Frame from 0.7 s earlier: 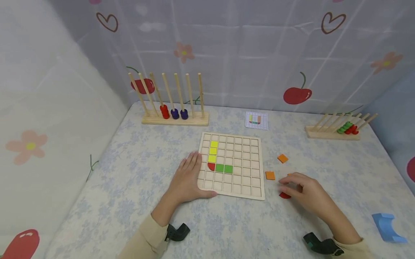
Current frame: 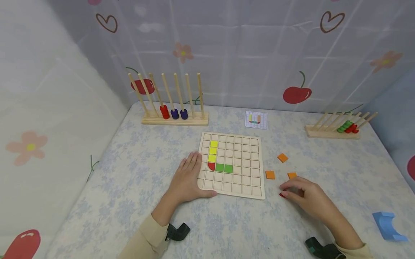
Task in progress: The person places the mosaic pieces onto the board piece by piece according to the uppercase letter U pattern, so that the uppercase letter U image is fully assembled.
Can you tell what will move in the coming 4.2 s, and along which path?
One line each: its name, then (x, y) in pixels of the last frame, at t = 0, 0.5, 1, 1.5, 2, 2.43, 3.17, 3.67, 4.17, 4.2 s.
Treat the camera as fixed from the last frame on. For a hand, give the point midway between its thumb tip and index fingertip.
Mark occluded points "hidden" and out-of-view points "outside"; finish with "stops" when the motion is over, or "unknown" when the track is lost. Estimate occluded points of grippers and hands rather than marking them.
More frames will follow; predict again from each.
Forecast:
red quarter-circle tile: (283, 194) (284, 193) (284, 192) (280, 183) (265, 171) (255, 167) (249, 164) (246, 165) hidden hidden
right hand: (282, 192) (283, 193) (284, 195) (280, 184) (263, 175) (254, 170) (249, 167) (244, 167) (241, 163) (241, 163)

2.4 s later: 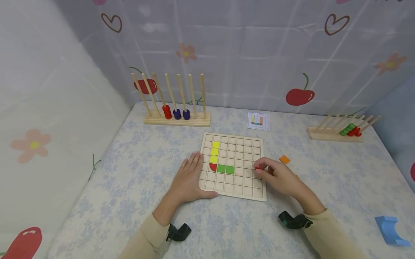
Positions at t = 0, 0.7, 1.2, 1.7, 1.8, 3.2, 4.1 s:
red quarter-circle tile: (257, 168) (251, 166) (248, 166) hidden hidden (240, 168) (239, 170)
right hand: (256, 171) (251, 168) (246, 169) (243, 164) (243, 164) (238, 170) (239, 171)

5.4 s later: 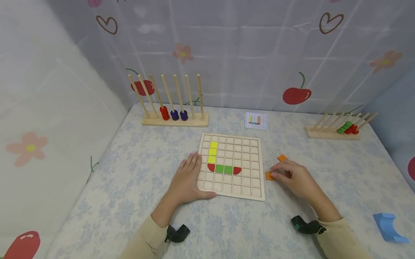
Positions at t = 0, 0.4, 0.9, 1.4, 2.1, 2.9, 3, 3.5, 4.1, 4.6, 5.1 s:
orange square tile: (270, 176) (269, 175) (270, 175) (268, 170) (242, 161) (237, 162) stops
right hand: (272, 173) (270, 175) (271, 176) (269, 172) (243, 161) (238, 162) (237, 163) (246, 162) (280, 172) (290, 177) (291, 177)

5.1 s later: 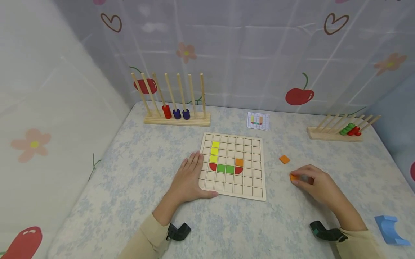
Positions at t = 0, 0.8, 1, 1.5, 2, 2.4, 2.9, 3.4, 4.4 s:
orange square tile: (294, 177) (287, 172) (277, 167) (250, 156) (240, 154) stops
right hand: (293, 178) (287, 171) (277, 167) (249, 156) (240, 153) (240, 153) (245, 153) (272, 154) (285, 159)

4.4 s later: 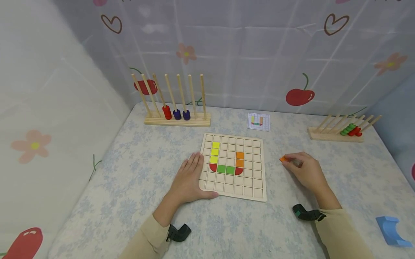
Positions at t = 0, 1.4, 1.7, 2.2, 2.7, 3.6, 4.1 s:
orange square tile: (283, 159) (275, 155) (259, 150) (242, 147) (240, 147) (239, 148) hidden
right hand: (285, 160) (277, 153) (261, 149) (244, 146) (241, 147) (241, 148) unknown

